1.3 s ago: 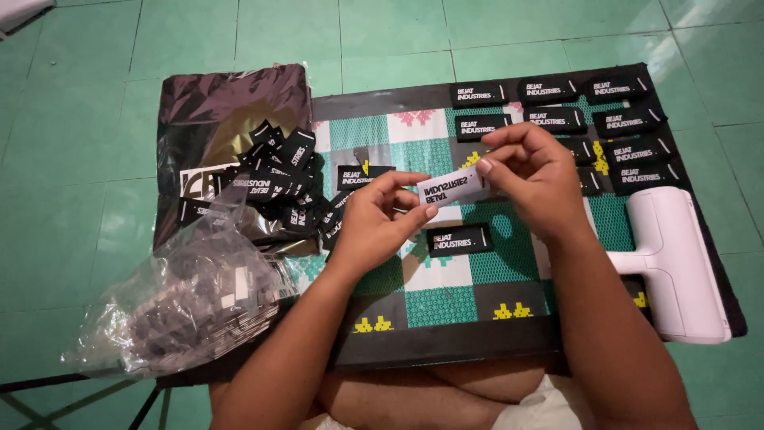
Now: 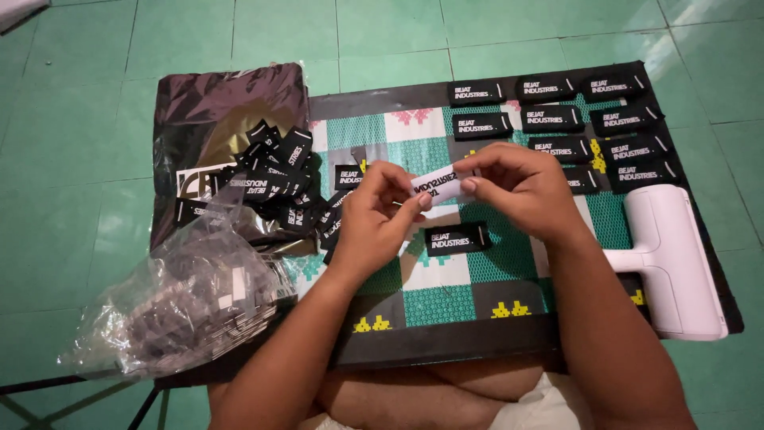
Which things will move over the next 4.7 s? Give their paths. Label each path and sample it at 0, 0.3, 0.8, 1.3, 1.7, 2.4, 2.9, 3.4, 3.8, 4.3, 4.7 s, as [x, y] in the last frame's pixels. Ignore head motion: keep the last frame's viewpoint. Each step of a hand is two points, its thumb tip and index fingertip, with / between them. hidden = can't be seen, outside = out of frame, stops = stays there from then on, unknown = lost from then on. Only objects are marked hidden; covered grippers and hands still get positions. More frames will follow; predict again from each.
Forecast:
black BEJAT INDUSTRIES fabric label with pale back: [439, 184] [441, 183] [446, 185] [443, 200] [454, 212] [460, 235] stops
left hand: [424, 194]/[410, 187] [423, 194]/[425, 172] [424, 202]/[422, 174] [431, 211]/[427, 185] [431, 204]/[431, 212] [432, 230]/[432, 226] [437, 242]/[432, 216] [440, 261]/[441, 221] [438, 260]/[439, 225] [438, 258]/[438, 233] [435, 257]/[430, 242]
right hand: [462, 185]/[457, 167] [465, 186]/[456, 162] [463, 207]/[455, 162] [461, 194]/[456, 190] [474, 199]/[467, 201] [480, 229]/[481, 228] [479, 227]/[488, 210] [486, 258]/[467, 203] [487, 253]/[468, 207] stops

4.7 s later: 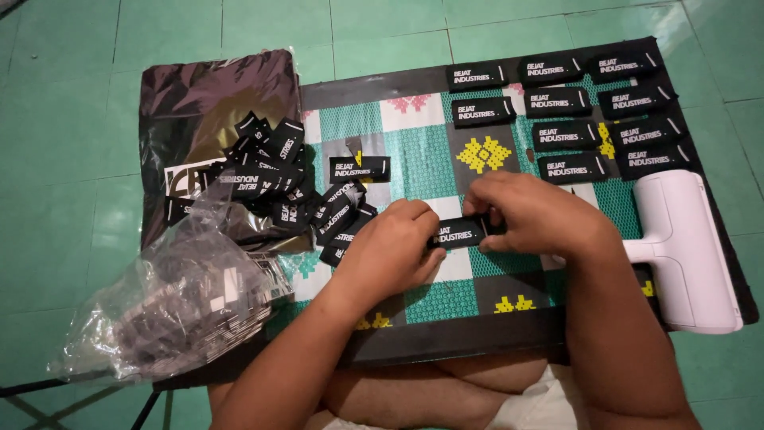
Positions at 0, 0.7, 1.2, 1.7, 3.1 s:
black BEJAT INDUSTRIES fabric label with pale back: [458, 232] [464, 233] [470, 231] stops
left hand: [435, 252]/[429, 236] [440, 253]/[437, 237] [448, 250]/[444, 240] stops
right hand: [487, 242]/[468, 204] [493, 240]/[483, 204] [495, 244]/[486, 198] [491, 246]/[485, 209] [494, 247]/[493, 226]

